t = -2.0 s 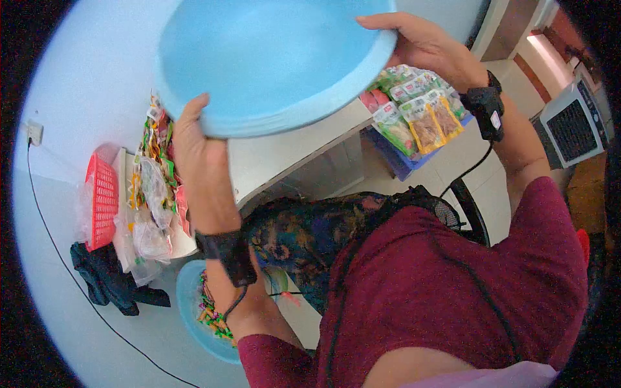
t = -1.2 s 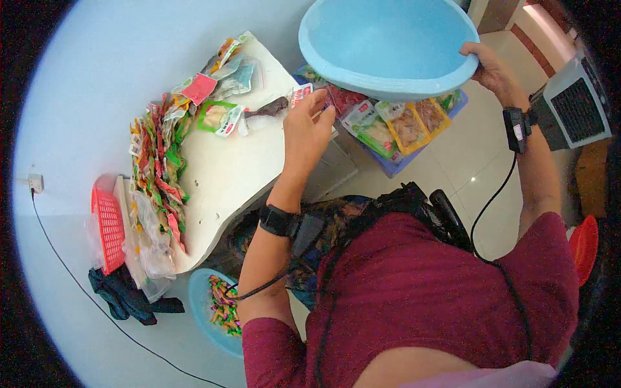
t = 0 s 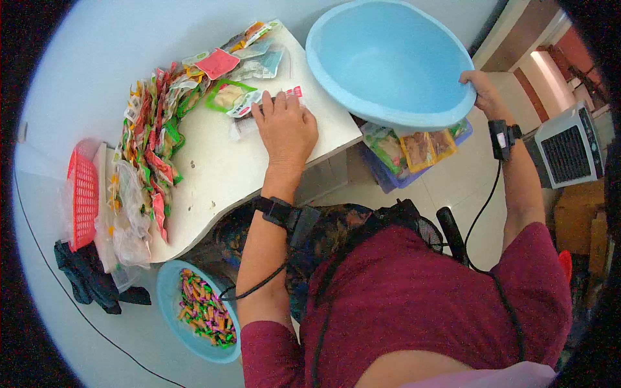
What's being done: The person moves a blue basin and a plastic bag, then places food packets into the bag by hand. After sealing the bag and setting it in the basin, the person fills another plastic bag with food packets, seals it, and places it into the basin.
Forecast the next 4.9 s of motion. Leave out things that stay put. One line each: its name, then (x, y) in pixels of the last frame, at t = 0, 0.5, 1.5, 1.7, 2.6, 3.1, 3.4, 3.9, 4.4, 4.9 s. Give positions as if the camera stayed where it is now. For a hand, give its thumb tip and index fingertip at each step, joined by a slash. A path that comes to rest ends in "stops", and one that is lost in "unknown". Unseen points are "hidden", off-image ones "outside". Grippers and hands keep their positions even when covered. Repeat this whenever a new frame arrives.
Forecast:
empty light blue basin: (390, 63) (451, 67) (403, 72) (403, 69) (393, 67) stops
left hand: (302, 110)/(293, 95) (296, 121)/(295, 109) (297, 121)/(294, 110) (298, 122)/(294, 111) (201, 171)/(187, 163) (202, 173)/(195, 164) (196, 175)/(190, 166) (126, 238)/(97, 256) (127, 222)/(110, 220) (123, 198)/(114, 186)
right hand: (460, 77)/(456, 75) (518, 88)/(515, 86) (471, 95)/(467, 92) (468, 90)/(466, 89) (235, 78)/(241, 59) (152, 136)/(155, 130) (156, 131)/(158, 128) (158, 142)/(161, 134) (167, 142)/(166, 133) (164, 145)/(162, 135)

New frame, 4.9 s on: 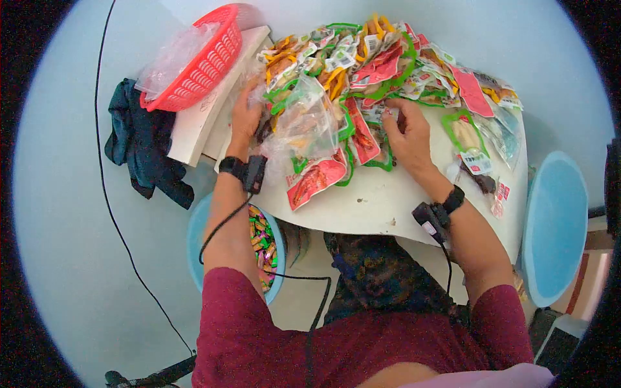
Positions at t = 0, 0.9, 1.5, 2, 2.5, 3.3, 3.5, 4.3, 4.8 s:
clear zip plastic bag: (303, 124) (301, 122) (326, 178) (415, 233) (403, 236) (431, 225) (432, 235) (422, 237) (436, 207)
left hand: (260, 104)/(258, 82) (301, 136)/(283, 121) (323, 177)/(326, 163) (363, 224)/(377, 213) (329, 228)/(333, 221) (358, 243)/(361, 233) (359, 235)/(365, 228) (344, 210)/(347, 213) (390, 166)/(379, 153)
right hand: (386, 117)/(390, 105) (387, 118)/(391, 105) (429, 151)/(443, 99) (469, 219)/(468, 214) (472, 228)/(474, 224) (484, 212)/(473, 217) (477, 218)/(468, 224) (463, 223)/(461, 226) (529, 238)/(541, 220)

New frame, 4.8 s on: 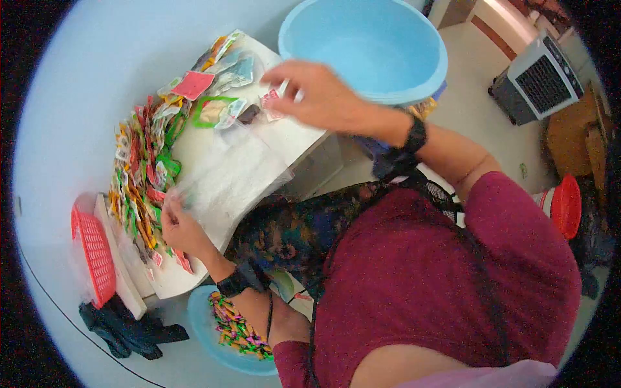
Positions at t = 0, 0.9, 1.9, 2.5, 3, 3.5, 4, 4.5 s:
empty light blue basin: (364, 47) (369, 53) (216, 46) (202, 55) (206, 60) (255, 37) (372, 37) (342, 38)
bunch of green food packets: hidden hidden (338, 46) (323, 52) (325, 46) (352, 25) outside (342, 48)
left hand: (174, 200)/(170, 200) (314, 114)/(301, 93) (189, 103)/(185, 101) (165, 118)/(165, 115) (170, 112)/(167, 111) (225, 62)/(215, 64) (364, 64)/(350, 61) (356, 65)/(331, 71)
right hand: (266, 104)/(265, 80) (437, 46)/(436, 44) outside (330, 49)/(345, 49) (330, 42)/(337, 37) outside outside (359, 38)/(353, 28)

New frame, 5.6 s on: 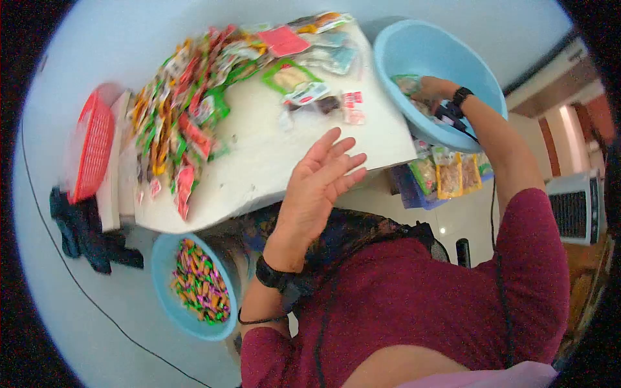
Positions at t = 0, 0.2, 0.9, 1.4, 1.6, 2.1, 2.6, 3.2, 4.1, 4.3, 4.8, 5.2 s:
clear zip plastic bag: (272, 160) (272, 160) (277, 165) (252, 173) (225, 193) (227, 239) (243, 237) (242, 236) (232, 255) (230, 266) (225, 270) (194, 286)
left hand: (343, 154)/(338, 133) (269, 180)/(264, 157) (217, 208)/(209, 200) (222, 208)/(209, 198) (194, 235)/(182, 227) (193, 281)/(185, 277) (239, 245)/(220, 242) (220, 253)/(221, 253) (219, 272)/(197, 264) (216, 280)/(199, 274) (203, 287)/(201, 291) (174, 312)/(169, 312)
right hand: (414, 100)/(425, 97) (420, 73)/(430, 62) (317, 139)/(336, 136) (284, 134)/(290, 127) (243, 145)/(245, 135) (222, 218)/(237, 211) (218, 239)/(238, 230) (226, 242)/(251, 231) (212, 244)/(221, 237) (204, 258)/(213, 251) (214, 263)/(217, 254) (183, 184)/(201, 177)

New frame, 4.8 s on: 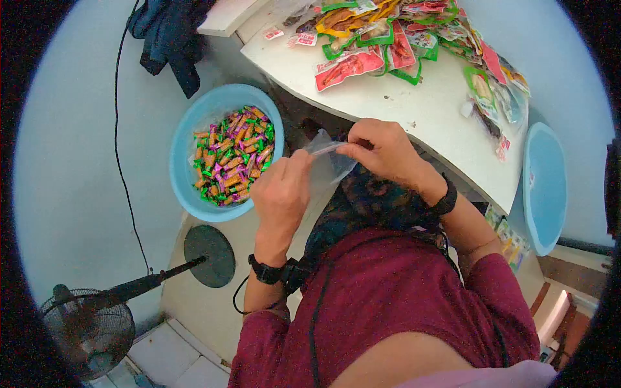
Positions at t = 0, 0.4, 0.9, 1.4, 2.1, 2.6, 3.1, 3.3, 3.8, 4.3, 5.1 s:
clear zip plastic bag: (325, 163) (275, 150) (288, 85) (374, 69) (386, 92) (404, 98) (409, 106) (401, 107) (395, 104) (392, 103) (407, 107)
red food packet: (349, 67) (349, 67) (347, 70) (447, 105) (465, 126) (465, 130) (403, 123) (391, 122) (391, 120) (387, 117) (395, 117)
red food packet: (401, 48) (401, 48) (401, 48) (401, 48) (401, 48) (401, 48) (401, 48) (401, 48) (401, 48) (403, 45) (493, 139)
left hand: (305, 158)/(301, 161) (247, 156)/(242, 150) (257, 90)/(251, 83) (375, 74)/(375, 73) (426, 107)/(421, 103) (450, 112)/(446, 105) (462, 121)/(457, 115) (456, 119)/(451, 114) (444, 121)/(440, 117) (441, 126)/(441, 120) (452, 116)/(449, 107)
right hand: (345, 148)/(355, 143) (374, 63)/(384, 75) (375, 61)/(380, 70) (474, 109)/(471, 110) (495, 135)/(490, 139) (487, 137)/(486, 141) (445, 128)/(438, 132) (435, 133)/(430, 134) (452, 70)/(452, 81) (415, 50)/(421, 59) (528, 135)/(521, 131)

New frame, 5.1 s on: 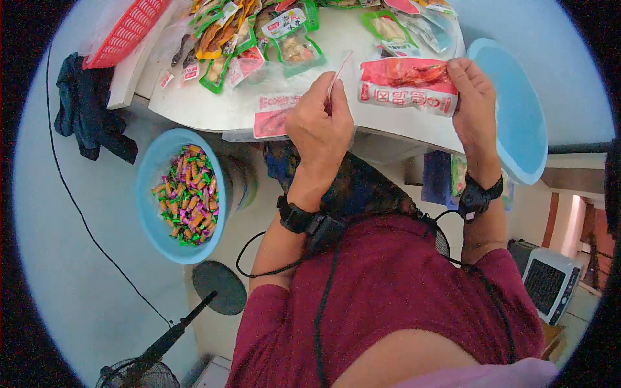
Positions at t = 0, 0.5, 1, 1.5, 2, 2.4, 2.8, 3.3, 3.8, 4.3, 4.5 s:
clear zip plastic bag: (281, 102) (284, 101) (283, 97) (282, 97) (280, 99) (294, 114) (314, 85) (310, 85) (315, 93) (308, 93) (308, 93)
red food packet: (277, 116) (281, 117) (274, 121) (276, 121) (274, 121) (286, 132) (296, 109) (292, 111) (278, 111) stops
red food packet: (408, 85) (350, 85) (296, 86) (293, 85) (288, 88) (295, 104) (316, 77) (310, 73) (308, 72) (299, 75) (298, 75)
left hand: (338, 85)/(333, 76) (354, 82)/(351, 69) (346, 80)/(340, 65) (347, 79)/(341, 62) (349, 80)/(344, 65) (373, 93)/(374, 80) (388, 105)/(387, 87) (380, 108)/(369, 85) (341, 98)/(332, 75) (357, 93)/(344, 75) (352, 88)/(345, 71)
right hand: (454, 61)/(444, 60) (393, 62)/(379, 64) (331, 75)/(319, 62) (336, 73)/(330, 67) (332, 77)/(322, 75) (352, 86)/(342, 87) (367, 81)/(355, 69) (351, 78)/(357, 62) (370, 107)/(366, 86) (363, 134)/(345, 117) (363, 130)/(344, 115)

